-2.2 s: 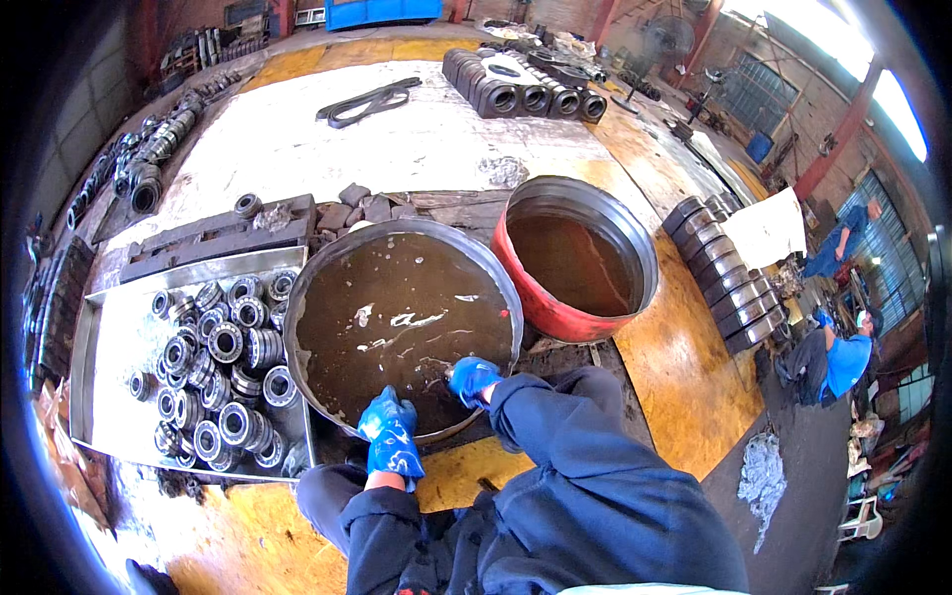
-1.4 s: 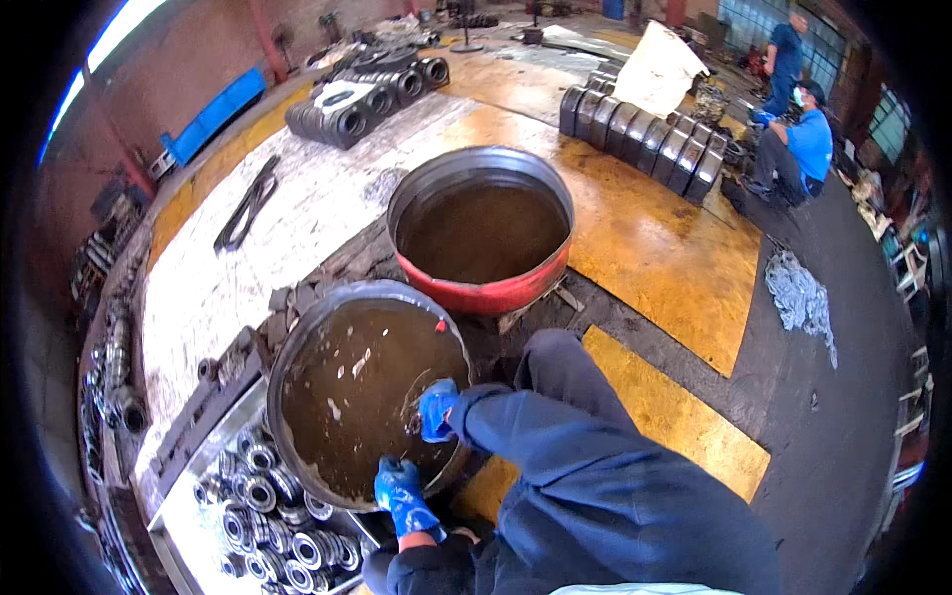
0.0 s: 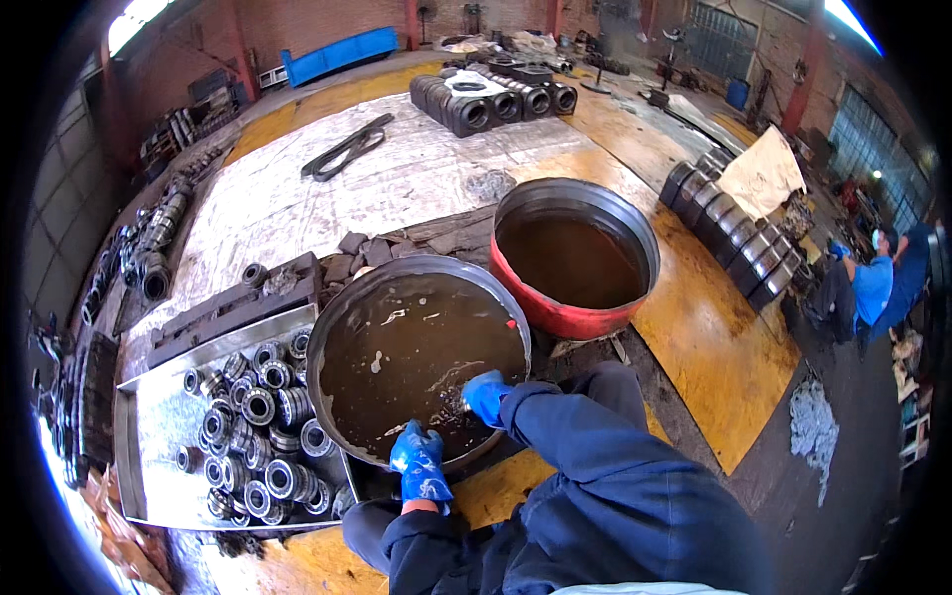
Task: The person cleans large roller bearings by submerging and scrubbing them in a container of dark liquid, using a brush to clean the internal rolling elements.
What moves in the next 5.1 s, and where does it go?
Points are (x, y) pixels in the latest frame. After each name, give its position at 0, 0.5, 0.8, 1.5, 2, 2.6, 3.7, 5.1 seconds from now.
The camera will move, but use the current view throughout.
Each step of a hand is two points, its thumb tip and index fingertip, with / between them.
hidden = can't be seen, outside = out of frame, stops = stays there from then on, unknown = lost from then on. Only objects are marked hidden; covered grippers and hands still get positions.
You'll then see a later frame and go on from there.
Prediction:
left hand: (438, 429)/(427, 426) (451, 422)/(440, 418) stops
right hand: (480, 400)/(476, 399) (498, 398)/(498, 396) (497, 399)/(495, 393) (497, 386)/(505, 388) (501, 385)/(505, 388) (492, 393)/(495, 393) (494, 396)/(496, 393) (488, 406)/(489, 401)

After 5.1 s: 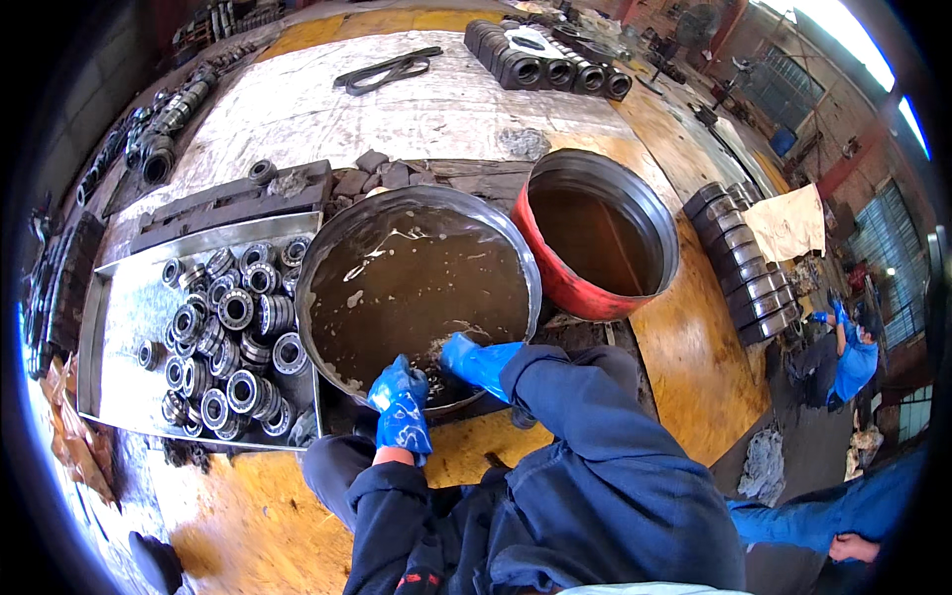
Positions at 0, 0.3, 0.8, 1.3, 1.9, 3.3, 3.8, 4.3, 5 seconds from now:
right hand: (447, 364)/(448, 360) (452, 363)/(453, 361) (457, 362)/(455, 360) (466, 358)/(466, 356) (447, 370)/(451, 364) (474, 352)/(469, 352) (460, 356)/(465, 350) stops

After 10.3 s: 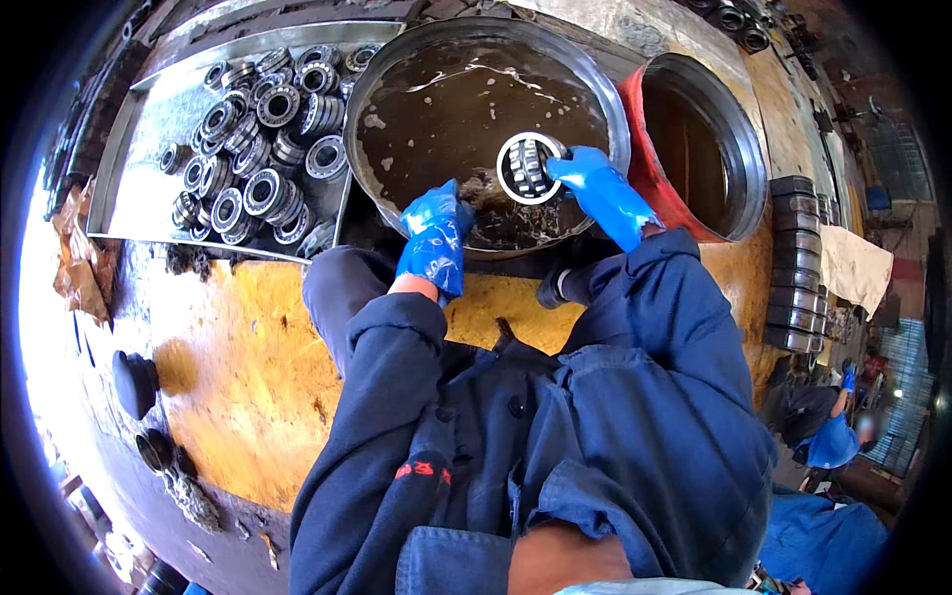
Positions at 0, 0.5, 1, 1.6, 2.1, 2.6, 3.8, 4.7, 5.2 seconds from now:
steel roller bearing: (530, 167) (525, 154) (537, 141) (538, 142) (505, 163) (483, 186) (460, 160) (449, 158) (466, 177)
brush with red-tipped handle: (596, 120) (596, 120) (596, 120) (596, 120) (596, 120) (596, 120) (596, 120) (554, 119) (507, 143)
left hand: (463, 205)/(452, 192) (451, 208)/(444, 200) (445, 211)/(439, 201) (463, 178)/(457, 172) (480, 155)/(472, 140) (466, 181)/(468, 183) (457, 189)/(466, 174) (456, 186)/(461, 182) (465, 199)/(466, 191)
right hand: (546, 168)/(550, 166) (552, 159)/(541, 158) (562, 151)/(551, 148) (556, 151)/(552, 143) (532, 170)/(529, 157) (512, 174)/(505, 178) (585, 145)/(586, 133) (550, 113)/(554, 119) (509, 130)/(511, 135)

